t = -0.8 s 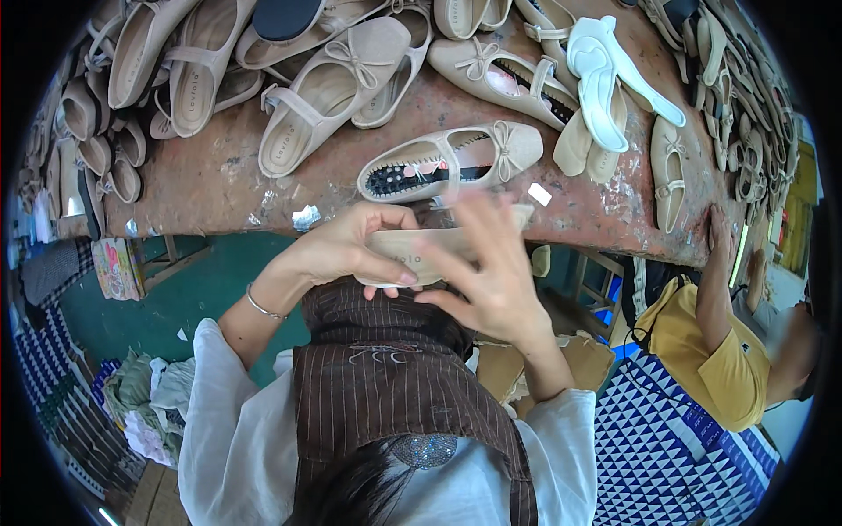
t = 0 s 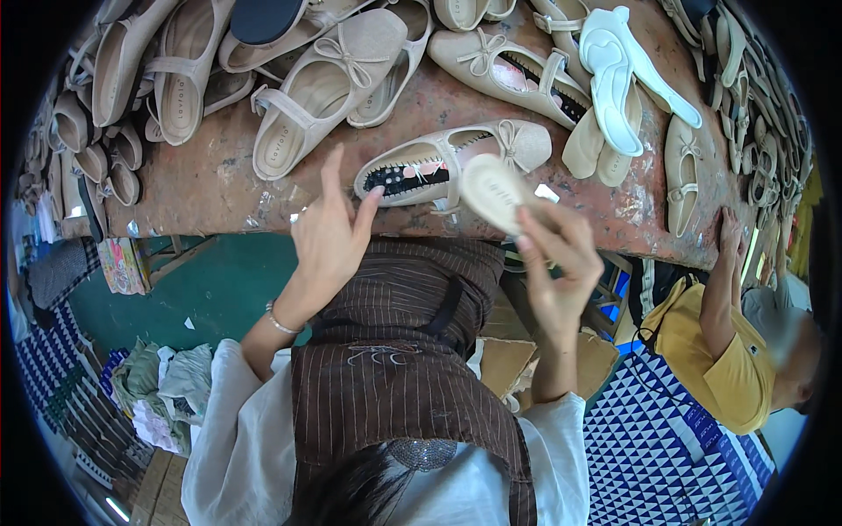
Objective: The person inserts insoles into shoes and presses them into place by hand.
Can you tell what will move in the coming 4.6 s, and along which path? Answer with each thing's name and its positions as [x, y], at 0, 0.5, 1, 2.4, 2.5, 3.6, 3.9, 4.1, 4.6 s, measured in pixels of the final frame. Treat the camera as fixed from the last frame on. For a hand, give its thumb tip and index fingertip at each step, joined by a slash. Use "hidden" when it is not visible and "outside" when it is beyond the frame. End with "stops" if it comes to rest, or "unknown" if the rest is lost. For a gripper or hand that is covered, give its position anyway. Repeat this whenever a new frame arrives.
beige insole: [524, 218] [468, 175] [435, 175] [457, 176] [460, 179] [477, 183] [480, 182] [481, 182] hidden
beige flat shoe with bow and strap: [451, 164] [435, 168] [429, 164] [450, 173] [457, 178] [480, 185] [482, 185] [481, 186] [479, 177]
left hand: [378, 192]/[356, 163] [356, 184]/[336, 148] [371, 201]/[341, 152] [383, 202]/[370, 204] [389, 213]/[374, 212] [461, 188]/[443, 170] [461, 184]/[444, 166] [448, 263]/[460, 230] [439, 265]/[453, 232]
right hand: [516, 239]/[519, 211] [461, 206]/[451, 188] [414, 196]/[400, 186] [483, 197]/[461, 155] [490, 203]/[475, 156] [481, 200]/[512, 188] [481, 206]/[537, 171] [492, 172]/[538, 135] [473, 182]/[494, 147]

